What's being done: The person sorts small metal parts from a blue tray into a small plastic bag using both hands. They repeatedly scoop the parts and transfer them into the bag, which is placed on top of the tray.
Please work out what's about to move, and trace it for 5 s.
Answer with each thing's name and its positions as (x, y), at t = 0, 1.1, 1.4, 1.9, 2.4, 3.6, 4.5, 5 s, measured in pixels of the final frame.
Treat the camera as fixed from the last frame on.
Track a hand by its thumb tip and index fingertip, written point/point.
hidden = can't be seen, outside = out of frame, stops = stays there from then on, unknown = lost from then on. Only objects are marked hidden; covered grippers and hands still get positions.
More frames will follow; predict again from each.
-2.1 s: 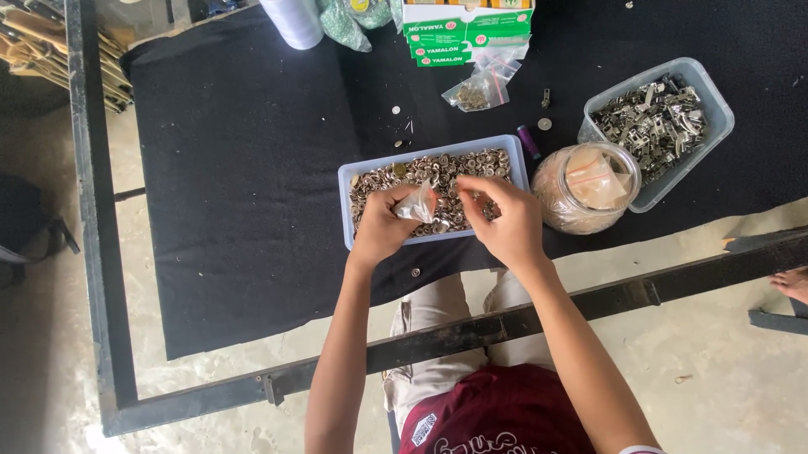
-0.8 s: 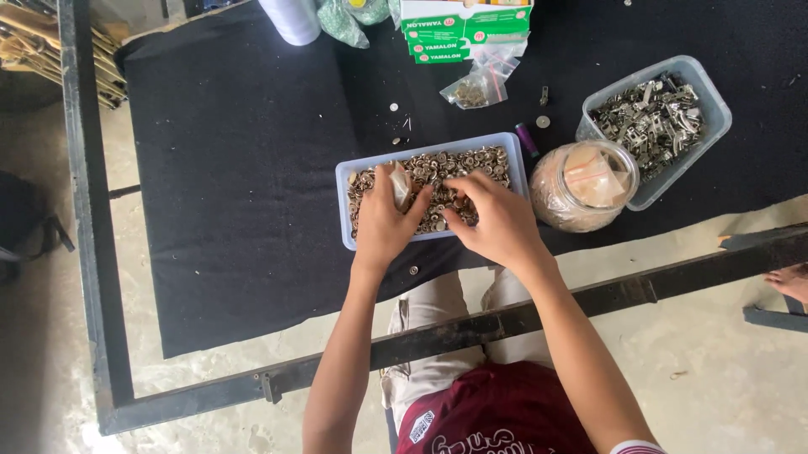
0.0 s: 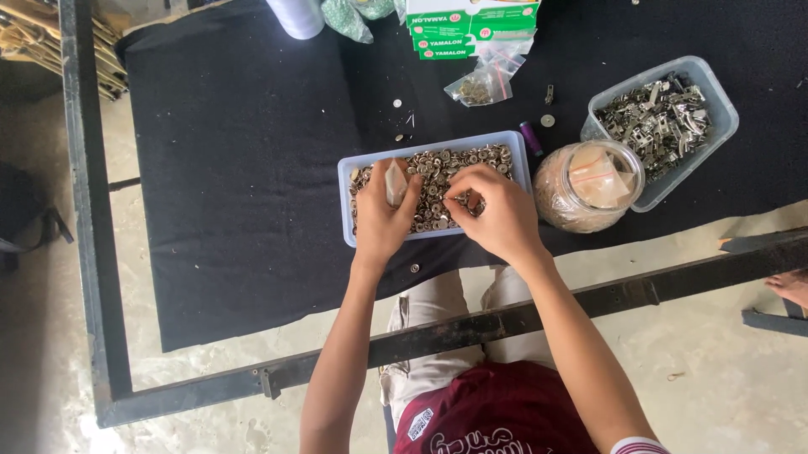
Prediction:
small clear plastic zip bag: (395, 184) (421, 196) (424, 201) (415, 197) (410, 195) (418, 193) (427, 197) (427, 199)
small silver snap fastener: hidden hidden hidden hidden (468, 190) (458, 181) (446, 189) (443, 192)
left hand: (414, 180)/(404, 170) (426, 212)/(423, 180) (428, 215)/(431, 187) (425, 195)/(427, 181) (423, 184)/(428, 178) (447, 209)/(431, 167) (451, 211)/(430, 178) (452, 215)/(431, 181)
right hand: (451, 205)/(447, 195) (465, 180)/(460, 164) (488, 182)/(478, 172) (458, 207)/(457, 201) (457, 197)/(457, 191) (464, 191)/(447, 158) (449, 194)/(433, 168) (452, 197)/(436, 175)

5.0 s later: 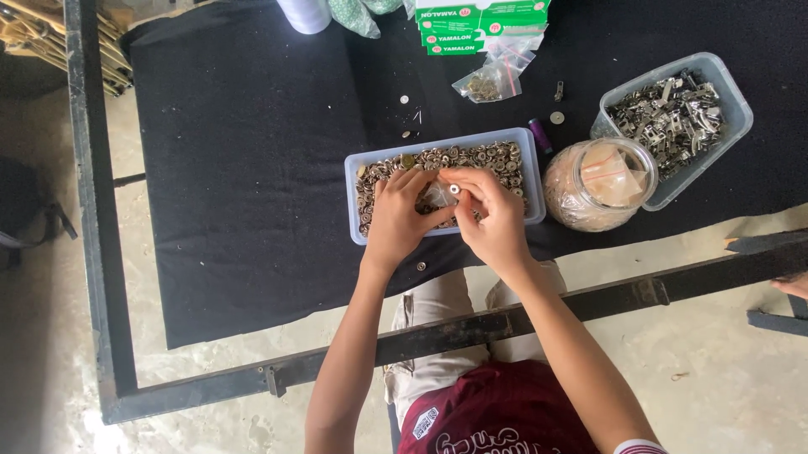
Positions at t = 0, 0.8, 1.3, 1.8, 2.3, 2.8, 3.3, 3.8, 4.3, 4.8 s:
small clear plastic zip bag: (436, 197) (435, 194) (426, 190) (401, 179) (421, 195) (424, 199) (417, 193) (420, 199) (420, 197) (435, 193)
left hand: (461, 213)/(440, 178) (463, 212)/(448, 172) (461, 206)/(439, 163) (424, 173)/(405, 152) (442, 192)/(442, 173) (447, 196)/(450, 184) (438, 186)/(436, 186) (435, 192)/(448, 182) (446, 193)/(449, 187) (453, 203)/(448, 159)
right hand: (462, 195)/(447, 172) (484, 181)/(481, 166) (507, 162)/(488, 153) (446, 207)/(449, 167) (463, 187)/(452, 174) (462, 190)/(448, 178) (467, 192)/(451, 182) (463, 183)/(456, 178) (454, 199)/(445, 181) (462, 183)/(456, 170)

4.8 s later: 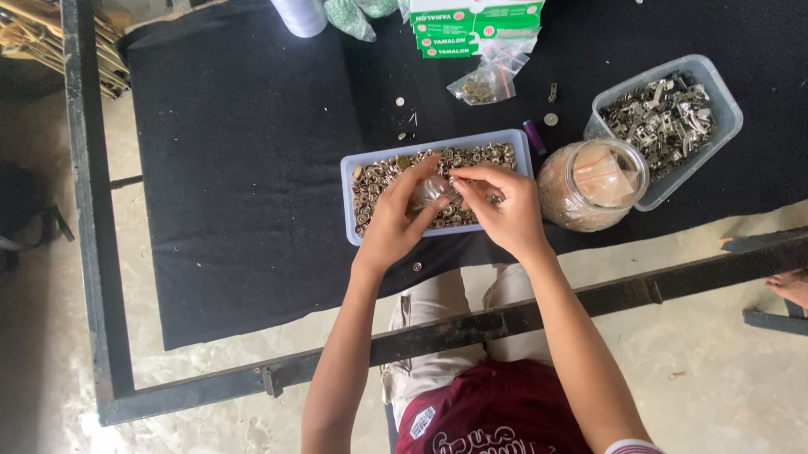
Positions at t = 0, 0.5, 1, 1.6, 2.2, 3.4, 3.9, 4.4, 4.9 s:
small clear plastic zip bag: (429, 193) (426, 196) (411, 192) (401, 182) (412, 186) (416, 189) (416, 189) (416, 192) (429, 208)
left hand: (447, 203)/(442, 160) (445, 210)/(439, 161) (431, 180)/(438, 174) (427, 191)/(402, 177) (436, 199)/(420, 178) (433, 191)/(421, 178) (444, 193)/(423, 177) (446, 204)/(414, 174) (443, 211)/(440, 191)
right hand: (455, 183)/(450, 171) (446, 194)/(436, 189) (457, 191)/(454, 185) (457, 197)/(442, 175) (451, 193)/(444, 186) (469, 207)/(460, 201) (466, 215)/(458, 206) (459, 197)/(455, 187) (457, 206)/(447, 187)

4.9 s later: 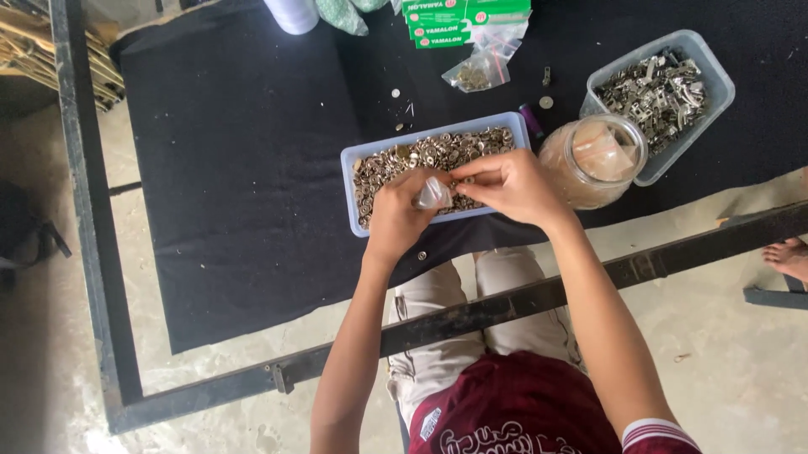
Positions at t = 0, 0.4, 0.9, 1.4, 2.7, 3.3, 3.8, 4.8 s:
small clear plastic zip bag: (433, 194) (434, 200) (448, 212) (445, 198) (449, 190) (450, 188) (447, 185) (443, 186)
left hand: (446, 196)/(444, 177) (441, 194)/(449, 179) (457, 207)/(460, 192) (455, 200)/(447, 186) (489, 216)/(445, 163) (474, 200)/(453, 163) (460, 196)/(444, 156) (463, 199)/(452, 162)
right hand: (461, 191)/(450, 173) (453, 183)/(445, 170) (470, 200)/(465, 195) (472, 185)/(469, 187) (486, 179)/(484, 177) (492, 165)/(481, 160) (469, 175)/(456, 166) (456, 183)/(457, 179)

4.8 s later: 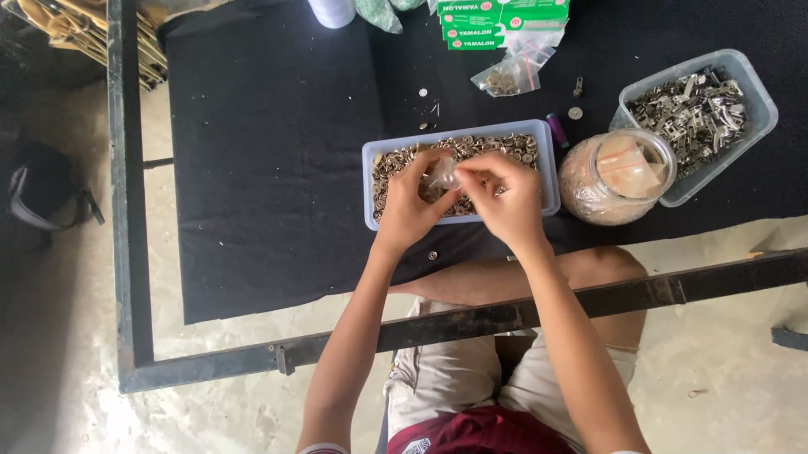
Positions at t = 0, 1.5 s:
small clear plastic zip bag: (442, 174) (444, 156)
left hand: (462, 189)/(453, 151) (449, 182)/(435, 170)
right hand: (455, 171)/(455, 168) (448, 153)/(453, 157)

